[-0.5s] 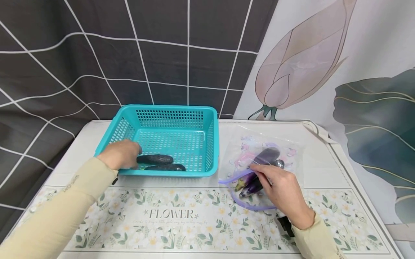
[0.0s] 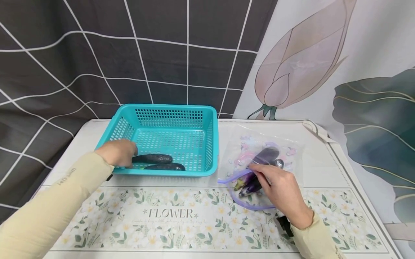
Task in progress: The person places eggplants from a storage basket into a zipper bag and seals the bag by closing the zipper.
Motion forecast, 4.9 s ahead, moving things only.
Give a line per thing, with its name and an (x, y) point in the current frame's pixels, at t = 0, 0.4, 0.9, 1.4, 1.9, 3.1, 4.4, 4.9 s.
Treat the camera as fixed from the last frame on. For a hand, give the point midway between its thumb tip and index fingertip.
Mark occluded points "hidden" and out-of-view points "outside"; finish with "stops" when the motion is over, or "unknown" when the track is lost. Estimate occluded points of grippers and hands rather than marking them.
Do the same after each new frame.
long dark eggplant: (149, 158) (149, 158) (149, 158) (149, 158) (150, 158) (150, 157) (149, 150) (145, 147)

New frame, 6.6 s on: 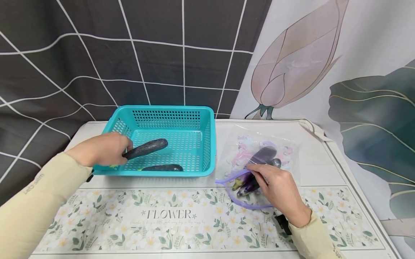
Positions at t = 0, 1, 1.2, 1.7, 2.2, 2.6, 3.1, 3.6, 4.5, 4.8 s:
long dark eggplant: (143, 150) (145, 152) (147, 153) (148, 157) (152, 160) (158, 162) (168, 170) (177, 176) (188, 188) (193, 191)
left hand: (128, 159) (131, 160) (132, 162) (134, 166) (139, 169) (145, 172) (152, 180) (160, 186) (174, 199) (179, 203)

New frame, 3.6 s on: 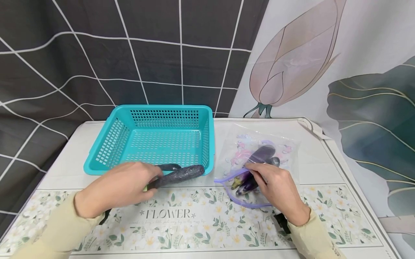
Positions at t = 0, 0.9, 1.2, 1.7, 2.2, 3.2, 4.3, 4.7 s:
long dark eggplant: (175, 176) (186, 188) (191, 191) (201, 197) (208, 199) (219, 197) (224, 193) (225, 190)
left hand: (159, 186) (173, 199) (178, 202) (184, 212) (192, 216) (204, 215) (217, 211) (221, 207)

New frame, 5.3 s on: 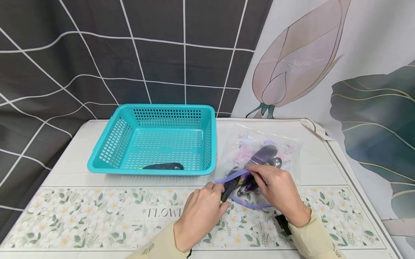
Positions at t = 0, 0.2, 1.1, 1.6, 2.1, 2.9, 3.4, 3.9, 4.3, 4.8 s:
long dark eggplant: (229, 187) (229, 186) (230, 183) (231, 180) (232, 179) (235, 173) (237, 169) (238, 167) (239, 164) (239, 161)
left hand: (228, 199) (228, 199) (229, 201) (231, 199) (232, 199) (232, 199) (233, 195) (237, 192) (240, 190) (240, 189)

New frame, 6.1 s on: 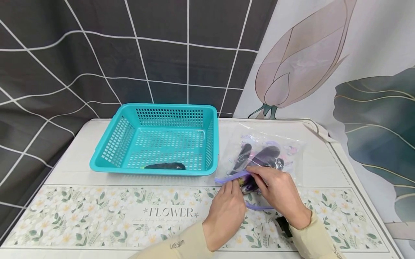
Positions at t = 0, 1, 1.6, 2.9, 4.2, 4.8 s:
left hand: (241, 194) (239, 203) (222, 199) (187, 162) (160, 160) (157, 163)

